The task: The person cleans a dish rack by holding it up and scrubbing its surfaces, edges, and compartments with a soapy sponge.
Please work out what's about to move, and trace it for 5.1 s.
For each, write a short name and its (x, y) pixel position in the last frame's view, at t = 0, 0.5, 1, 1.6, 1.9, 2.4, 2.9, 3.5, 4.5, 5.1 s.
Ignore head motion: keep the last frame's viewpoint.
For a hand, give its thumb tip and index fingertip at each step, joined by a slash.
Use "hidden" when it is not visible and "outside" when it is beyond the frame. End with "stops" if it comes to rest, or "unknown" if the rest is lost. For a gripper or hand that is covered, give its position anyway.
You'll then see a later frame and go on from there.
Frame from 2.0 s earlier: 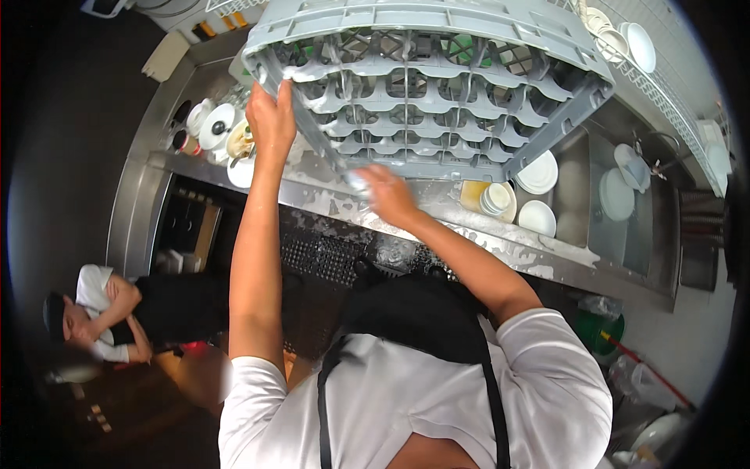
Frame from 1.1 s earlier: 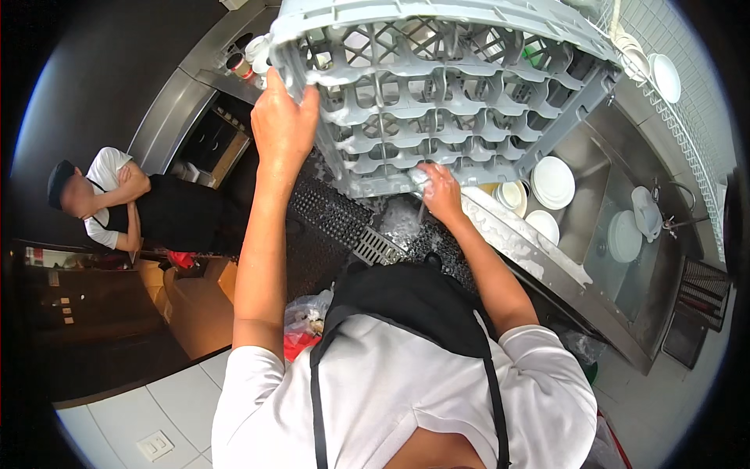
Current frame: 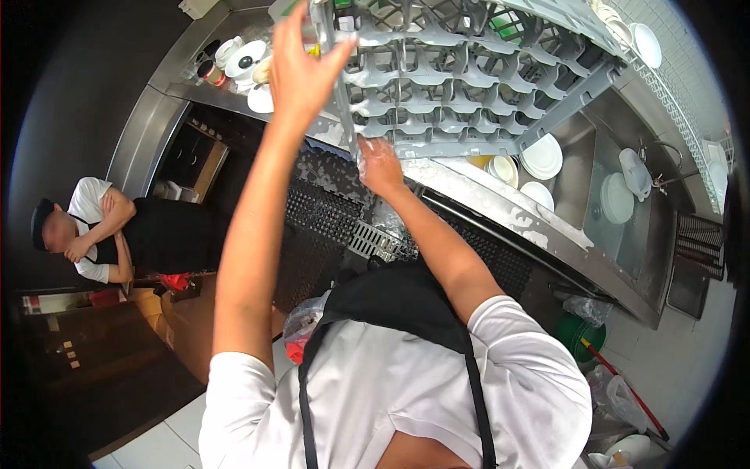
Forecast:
gray plastic dish rack: (457, 73) (430, 75) (375, 75) (345, 82) (346, 81) (353, 84) (350, 88) (347, 91) (338, 93) (340, 88)
soapy sponge: (367, 155) (353, 177) (356, 187) (359, 194) (360, 197) (363, 202) hidden hidden hidden hidden
left hand: (352, 46)/(315, 11) (315, 91)/(295, 88) (297, 153)/(273, 148) (310, 150)/(290, 151) (306, 155)/(291, 161) (338, 176)/(300, 175) (347, 191)/(321, 185) (349, 193)/(315, 187) stops
right hand: (363, 163)/(360, 140) (354, 189)/(348, 167) (357, 203)/(344, 189) (337, 188)/(328, 167) (330, 196)/(319, 176) (355, 199)/(349, 193) (333, 188)/(329, 170) (341, 194)/(329, 177) (351, 197)/(341, 186) (342, 192)/(329, 177)

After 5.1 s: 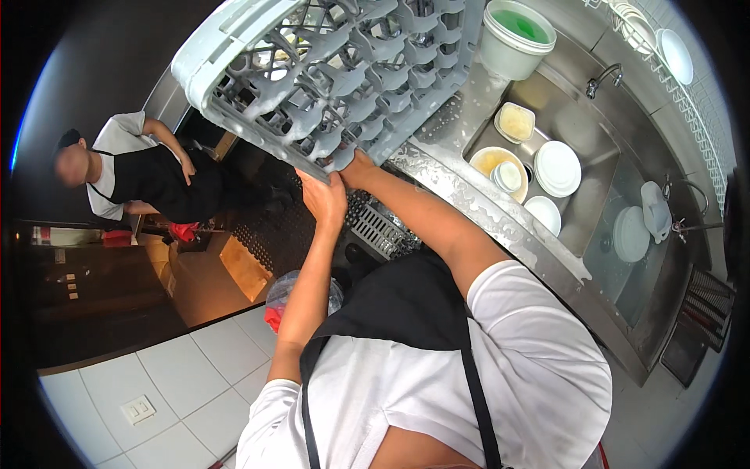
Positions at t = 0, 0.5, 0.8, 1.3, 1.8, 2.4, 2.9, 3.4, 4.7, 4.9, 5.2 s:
gray plastic dish rack: (334, 70) (329, 73) (323, 81) (323, 80) (321, 81) (319, 77) (316, 77) (327, 82) (358, 70) (371, 65) (365, 68)
soapy sponge: hidden (352, 175) (352, 177) (369, 173) (393, 143) hidden hidden hidden (367, 154) (367, 146) (367, 136)
left hand: (331, 172)/(298, 159) (328, 172)/(299, 161) (324, 173)/(301, 164) (326, 173)/(301, 162) (323, 170)/(301, 160) (322, 174)/(305, 165) (314, 172)/(302, 162) (320, 173)/(310, 165) (317, 173)/(285, 152) (322, 174)/(289, 152) (323, 175)/(291, 155)
right hand: (334, 172)/(324, 155) (352, 187)/(344, 177) (357, 188)/(349, 179) (365, 184)/(356, 173) (389, 146)/(384, 136) (334, 182)/(331, 175) (322, 173)/(316, 164) (327, 172)/(327, 164) (358, 146)/(354, 136) (359, 136)/(358, 127) (360, 141)/(360, 132)

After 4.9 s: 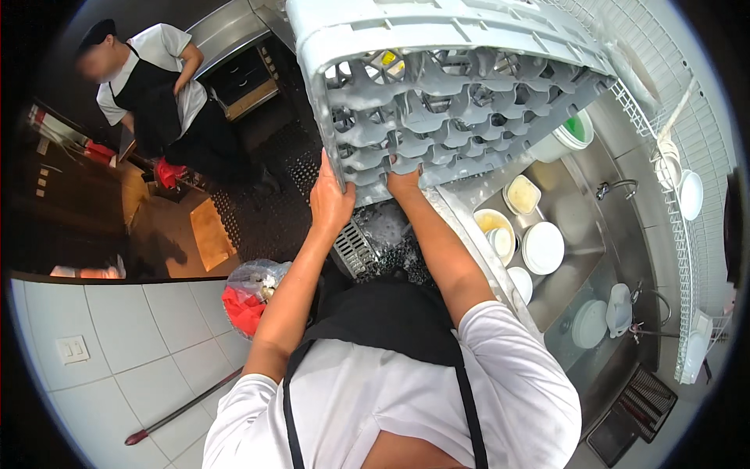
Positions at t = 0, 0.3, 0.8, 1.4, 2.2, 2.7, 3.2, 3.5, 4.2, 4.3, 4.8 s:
gray plastic dish rack: (434, 100) (426, 99) (421, 98) (408, 98) (405, 98) (398, 99) (394, 99) (390, 97) (395, 88) stops
soapy sponge: (388, 169) (393, 159) (389, 179) (388, 184) (392, 203) (366, 203) (410, 191) (450, 178) (468, 168) (469, 174) (468, 177)
left hand: (346, 182)/(322, 148) (345, 184)/(322, 151) (350, 184)/(330, 160) (345, 184)/(329, 169) (346, 184)/(330, 168) (342, 185)/(327, 170) (341, 180)/(332, 167) (334, 178)/(330, 164) (320, 170)/(316, 157) stops
right hand: (386, 157)/(388, 148) (385, 162)/(387, 153) (386, 168)/(384, 157) (389, 179)/(390, 178) (389, 200)/(402, 185) (369, 215)/(368, 198) (407, 196)/(410, 182) (449, 187)/(452, 186) (466, 178)/(470, 178) (465, 186)/(470, 182) (461, 189)/(470, 182)

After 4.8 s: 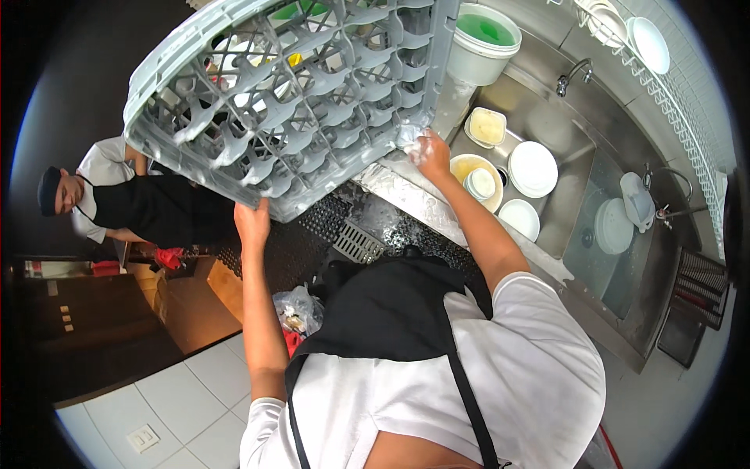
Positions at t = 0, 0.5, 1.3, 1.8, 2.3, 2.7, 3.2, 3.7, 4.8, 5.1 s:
gray plastic dish rack: (299, 100) (302, 97) (310, 94) (310, 97) (305, 94) (300, 94) (294, 90) (288, 96) (311, 88) (311, 90)
soapy sponge: (411, 140) (360, 171) (350, 153) (353, 156) (350, 155) (357, 165) (383, 139) (366, 126) (381, 134) (376, 145)
right hand: (411, 155)/(416, 143) (356, 175)/(355, 161) (343, 150)/(338, 135) (346, 154)/(348, 151) (351, 156)/(347, 152) (361, 173)/(353, 159) (380, 151)/(376, 138) (361, 126)/(363, 112) (373, 136)/(373, 126) (371, 148)/(371, 141)

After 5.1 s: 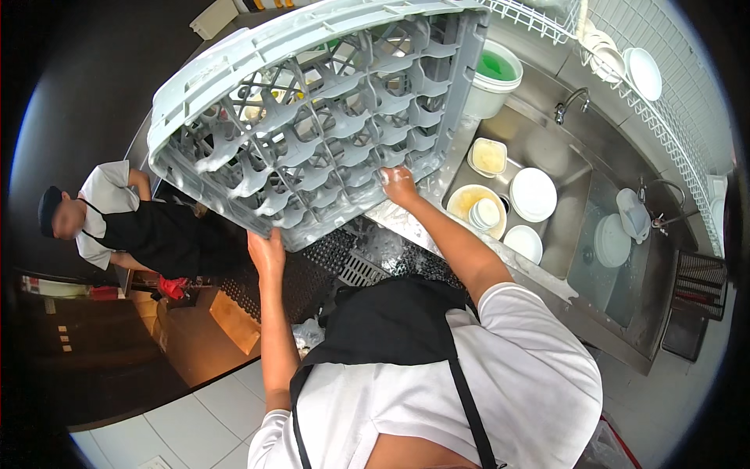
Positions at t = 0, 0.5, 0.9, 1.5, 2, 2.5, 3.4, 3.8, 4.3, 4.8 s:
gray plastic dish rack: (326, 123) (330, 122) (313, 125) (291, 137) (305, 136) (323, 121) (321, 116) (333, 113) (351, 106) (352, 110)
soapy sponge: (387, 177) (369, 184) (353, 190) (391, 191) (400, 175) (412, 165) hidden hidden hidden hidden
left hand: (273, 229)/(258, 217) (268, 227)/(255, 217) (214, 219)/(204, 203) (204, 209)/(192, 199) (239, 222)/(235, 220) (301, 217)/(299, 217) (332, 193)/(329, 193) (337, 192)/(332, 192) stops
right hand: (382, 180)/(381, 174) (382, 172)/(381, 162) (349, 189)/(346, 177) (382, 187)/(383, 183) (397, 184)/(394, 167) (408, 181)/(403, 161) (395, 152)/(399, 146) (404, 160)/(406, 152) (409, 156)/(407, 141) (399, 164)/(400, 143)

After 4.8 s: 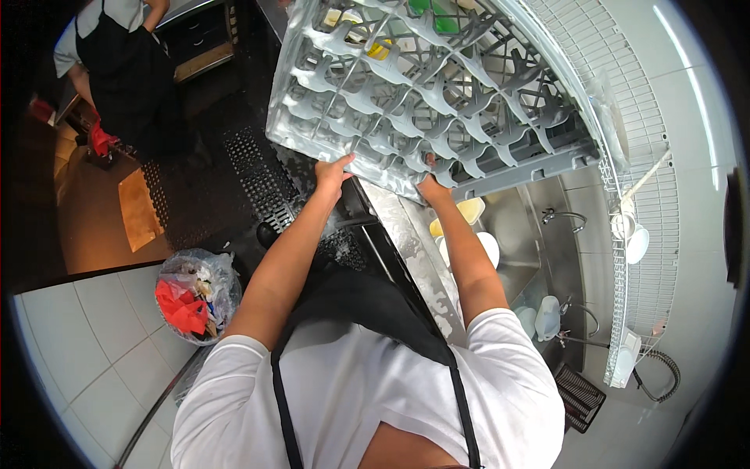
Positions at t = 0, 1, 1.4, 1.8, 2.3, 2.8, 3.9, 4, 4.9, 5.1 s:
gray plastic dish rack: (422, 100) (417, 95) (404, 100) (400, 91) (415, 78) (395, 94) (455, 133) (462, 135) (501, 142) (507, 138)
soapy sponge: hidden (426, 193) (416, 197) (421, 201) (403, 186) (317, 185) hidden hidden (375, 115) (341, 25)
left hand: (355, 154)/(345, 152) (350, 155)/(340, 150) (349, 152)/(339, 149) (344, 155)/(335, 143) (323, 134)/(315, 119) (288, 89)/(280, 74) (347, 142)/(342, 120) (340, 142)/(336, 118) (370, 119)/(372, 100) (370, 121)/(376, 100)
right hand: (415, 169)/(428, 152) (418, 200)/(421, 190) (412, 201)/(416, 185) (413, 209)/(417, 193) (392, 194)/(395, 176) (315, 191)/(312, 174) (340, 149)/(350, 141) (334, 147)/(342, 137) (363, 123)/(385, 101) (334, 33)/(357, 9)

